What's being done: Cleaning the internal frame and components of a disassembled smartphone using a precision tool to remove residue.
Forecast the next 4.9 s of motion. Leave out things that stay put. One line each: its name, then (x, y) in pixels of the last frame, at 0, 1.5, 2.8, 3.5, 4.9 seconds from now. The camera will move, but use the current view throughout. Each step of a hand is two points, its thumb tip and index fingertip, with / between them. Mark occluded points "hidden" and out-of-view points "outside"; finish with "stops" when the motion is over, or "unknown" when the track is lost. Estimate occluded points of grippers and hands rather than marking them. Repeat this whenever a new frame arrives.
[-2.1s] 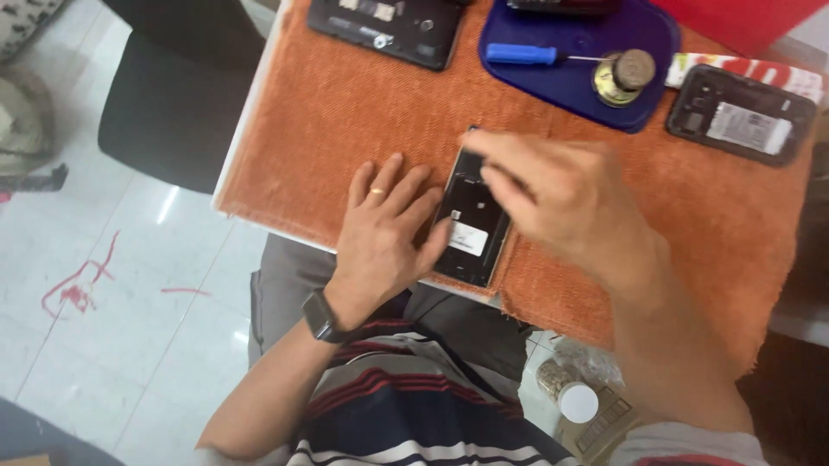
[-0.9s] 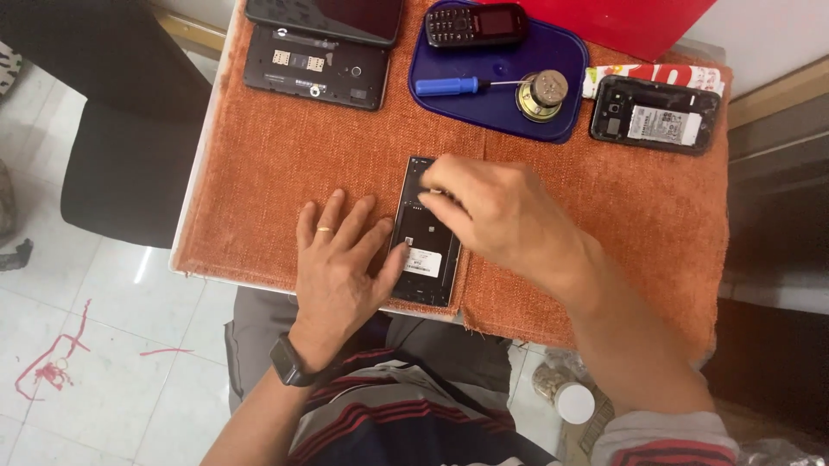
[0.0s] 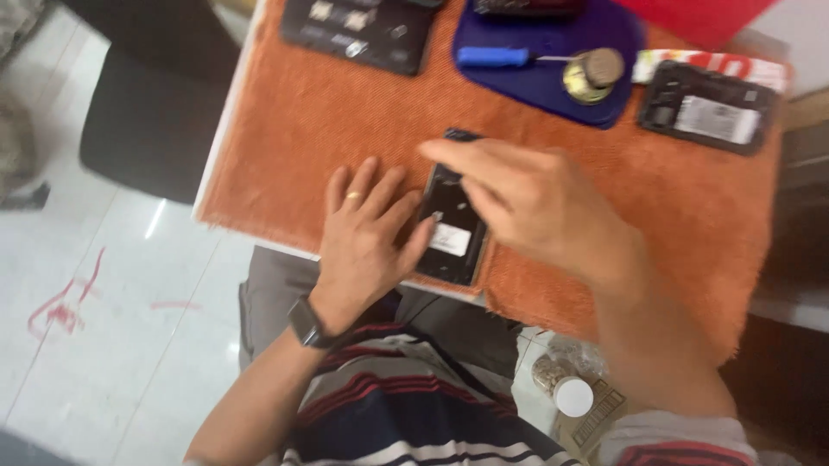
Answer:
black precision screwdriver: hidden hidden hidden (469, 170) (492, 156)
right hand: (469, 176)/(425, 146) (469, 162)/(439, 140) (460, 159)/(449, 130) (472, 167)/(430, 138) (468, 155)/(466, 108)

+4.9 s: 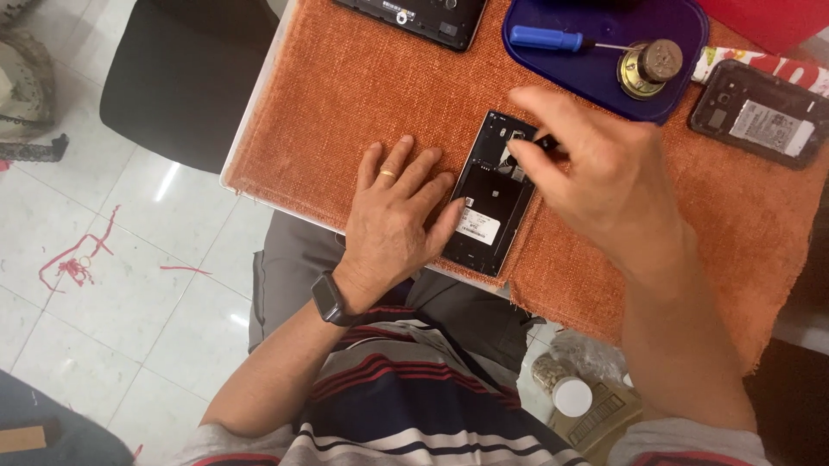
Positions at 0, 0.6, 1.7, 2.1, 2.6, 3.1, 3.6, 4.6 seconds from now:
black precision screwdriver: (540, 144) hidden (530, 151) (523, 151) (532, 150) (540, 148) (536, 149) hidden
right hand: (513, 141)/(521, 90) (514, 133)/(508, 99) (512, 144)/(500, 100) (513, 144)/(497, 111) (517, 143)/(499, 102) (512, 137)/(509, 102) (504, 144)/(512, 96) (510, 144)/(495, 112)

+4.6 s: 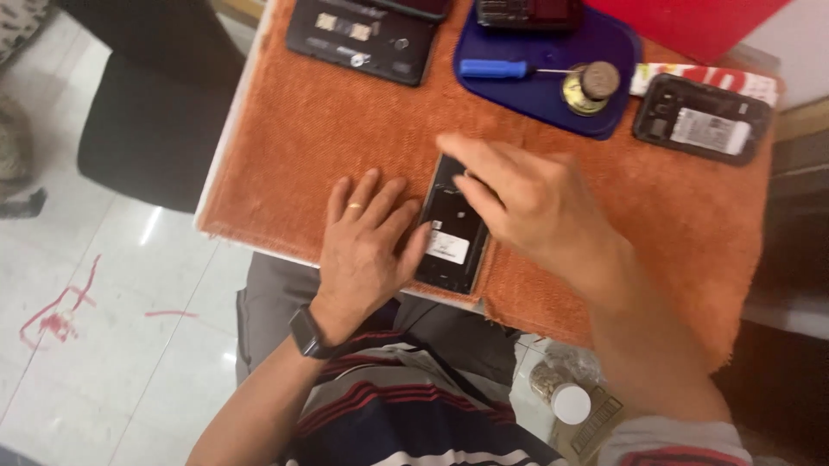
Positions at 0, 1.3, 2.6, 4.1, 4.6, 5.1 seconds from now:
black precision screwdriver: hidden (487, 167) (483, 170) (478, 181) (480, 166) (483, 162)
left hand: (429, 222)/(418, 206) (428, 222)/(415, 206) (428, 223)/(414, 206) (452, 283)/(459, 265) unknown
right hand: (463, 169)/(443, 142) (463, 163)/(456, 121) (467, 160)/(450, 120) (471, 171)/(443, 142) (475, 158)/(446, 122) (473, 163)/(451, 136)

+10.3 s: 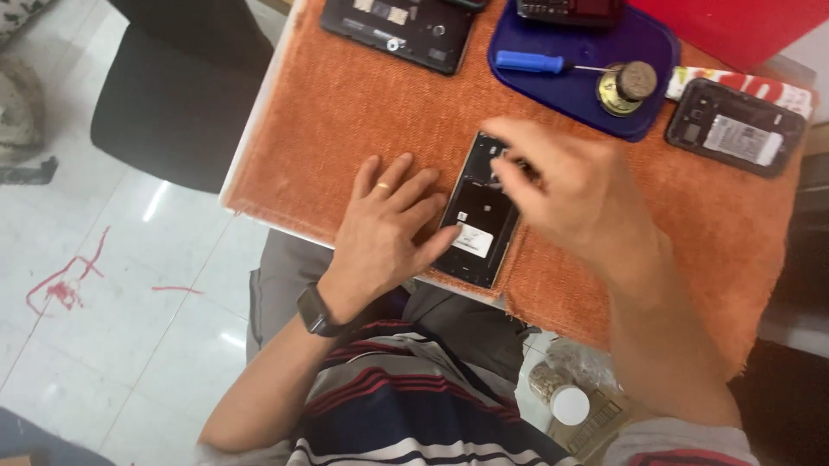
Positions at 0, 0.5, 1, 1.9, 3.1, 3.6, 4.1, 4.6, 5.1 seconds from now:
black precision screwdriver: (523, 164) (514, 170) (519, 169) hidden (515, 164) (519, 165) (534, 166) (751, 66) (732, 67)
right hand: (501, 159)/(485, 129) (506, 167)/(479, 129) (514, 157)/(486, 131) (497, 166)/(479, 132) (498, 156)/(483, 117) (496, 163)/(489, 114) (515, 157)/(508, 114) (754, 41)/outside (719, 45)/outside

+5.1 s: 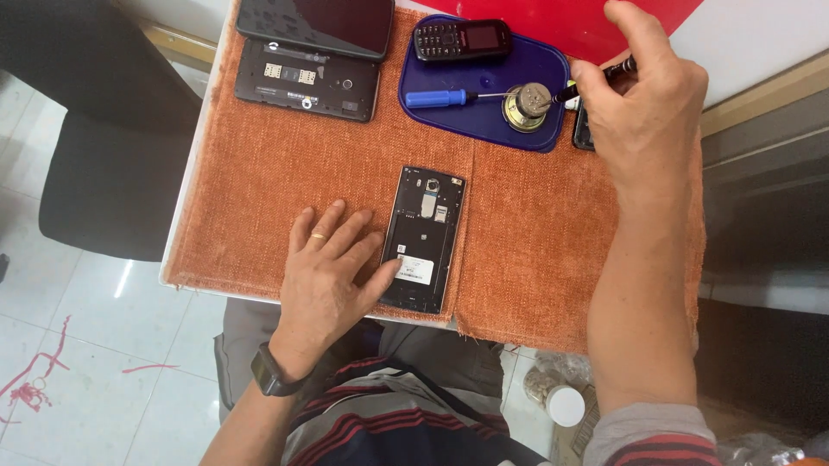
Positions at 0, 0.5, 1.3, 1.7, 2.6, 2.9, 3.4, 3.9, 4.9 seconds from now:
black precision screwdriver: (598, 80) (594, 82) (516, 170) (492, 185) stops
left hand: (398, 260)/(380, 239) (398, 260)/(380, 238) (400, 259)/(381, 239) (399, 258)/(381, 239) (401, 260)/(381, 239) (401, 261)/(381, 239) (403, 263)/(385, 237) (465, 277)/(449, 225) (451, 267)/(443, 221)
right hand: (584, 63)/(602, 12) (580, 63)/(594, 17) (495, 159)/(504, 108) (473, 176)/(476, 126) stops

